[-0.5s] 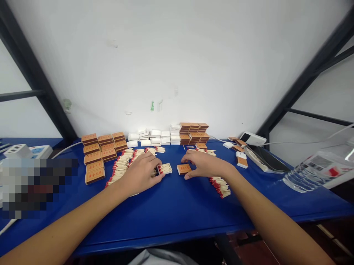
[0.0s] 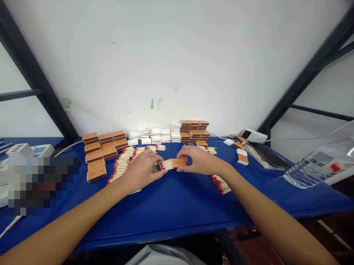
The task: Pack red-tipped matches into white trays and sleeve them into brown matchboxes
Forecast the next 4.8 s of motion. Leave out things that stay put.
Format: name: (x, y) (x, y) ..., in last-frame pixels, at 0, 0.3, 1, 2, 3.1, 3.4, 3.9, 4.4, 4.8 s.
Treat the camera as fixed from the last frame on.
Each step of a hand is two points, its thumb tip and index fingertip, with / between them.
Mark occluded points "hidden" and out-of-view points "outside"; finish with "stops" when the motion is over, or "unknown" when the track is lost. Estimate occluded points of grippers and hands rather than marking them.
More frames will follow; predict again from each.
brown matchbox sleeve: (179, 163) (177, 160) (164, 160) (107, 141) stops
white matchbox tray: hidden hidden hidden hidden hidden hidden hidden (173, 177) (175, 185)
left hand: (166, 170)/(163, 163) (167, 170)/(164, 163) (168, 168)/(163, 148) (113, 144)/(103, 139) (120, 133)/(120, 134) (150, 140)/(150, 141) (151, 138)/(151, 140) (169, 181)/(169, 181) (171, 190)/(175, 183)
right hand: (177, 170)/(179, 162) (176, 168)/(176, 160) (166, 165)/(158, 148) (173, 157)/(170, 145) (174, 157)/(171, 156) (180, 150)/(179, 152) (181, 148)/(180, 152) (180, 145)/(180, 148) (157, 147)/(160, 141)

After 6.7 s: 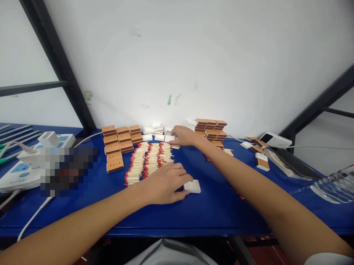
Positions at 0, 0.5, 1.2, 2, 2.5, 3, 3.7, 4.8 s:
white matchbox tray: (192, 186) (192, 186) (192, 186) (192, 187) (193, 186) (192, 184) (185, 169) (187, 172)
white matchbox tray: (169, 138) (164, 132) (169, 134) (169, 134) (169, 134) (169, 134) hidden hidden
small bunch of red-tipped matches: hidden hidden (175, 146) (175, 148) (177, 149) (183, 154) (196, 159) (194, 165)
left hand: (189, 192)/(191, 183) (189, 192)/(192, 183) (189, 192)/(192, 183) (189, 192)/(194, 181) (191, 192)/(195, 180) (189, 189)/(194, 177) (181, 174)/(187, 160) (183, 178)/(189, 162)
right hand: (171, 143)/(173, 138) (164, 135)/(168, 132) (177, 142)/(178, 144) (176, 145)/(177, 146) (178, 150)/(178, 149) (185, 156)/(186, 157) (197, 161)/(201, 162) (194, 168)/(195, 170)

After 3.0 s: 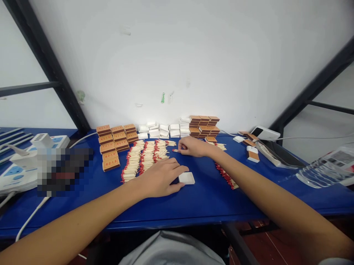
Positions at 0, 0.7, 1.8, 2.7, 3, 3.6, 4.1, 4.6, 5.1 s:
white matchbox tray: (186, 178) (179, 164) (182, 167) stops
small bunch of red-tipped matches: (178, 151) (190, 155) (188, 161) (189, 157) (183, 161) hidden hidden hidden hidden
left hand: (184, 183)/(188, 172) (176, 169)/(181, 156) (178, 173)/(183, 157) (179, 171)/(184, 157) stops
right hand: (180, 152)/(181, 153) (191, 157)/(195, 157) (188, 163)/(189, 165) (192, 158)/(194, 159) (185, 161)/(186, 162) (188, 162)/(189, 162) (185, 163)/(186, 165) (190, 155)/(192, 157) (192, 156)/(193, 158)

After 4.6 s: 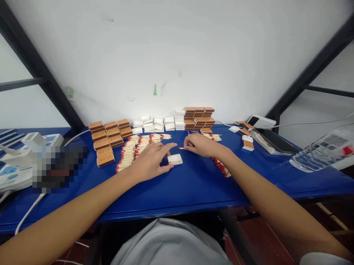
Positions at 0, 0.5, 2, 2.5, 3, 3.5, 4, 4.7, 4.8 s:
red-tipped match: hidden hidden hidden hidden (167, 140) (165, 140) (179, 149) (174, 160) (174, 161)
right hand: (185, 148)/(187, 149) (186, 149)/(188, 150) (183, 149)/(184, 151) (183, 147)/(183, 146) (171, 139)/(171, 142) (169, 139)/(169, 142) (181, 147)/(184, 149) (176, 161)/(180, 162) (177, 161)/(179, 163)

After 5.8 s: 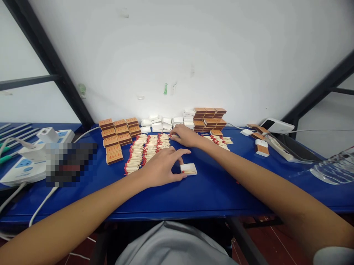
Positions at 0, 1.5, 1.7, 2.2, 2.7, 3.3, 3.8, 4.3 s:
white matchbox tray: (189, 169) (185, 163) stops
small bunch of red-tipped matches: (174, 135) (188, 145) stops
left hand: (185, 175)/(192, 155) (182, 168)/(188, 149) (179, 165)/(185, 147) stops
right hand: (171, 137)/(171, 138) (192, 150)/(195, 152) (190, 151)/(191, 153) (193, 144)/(191, 146) (193, 148)/(193, 149) (194, 151)/(194, 152) (189, 153)/(190, 155) (193, 145)/(192, 147)

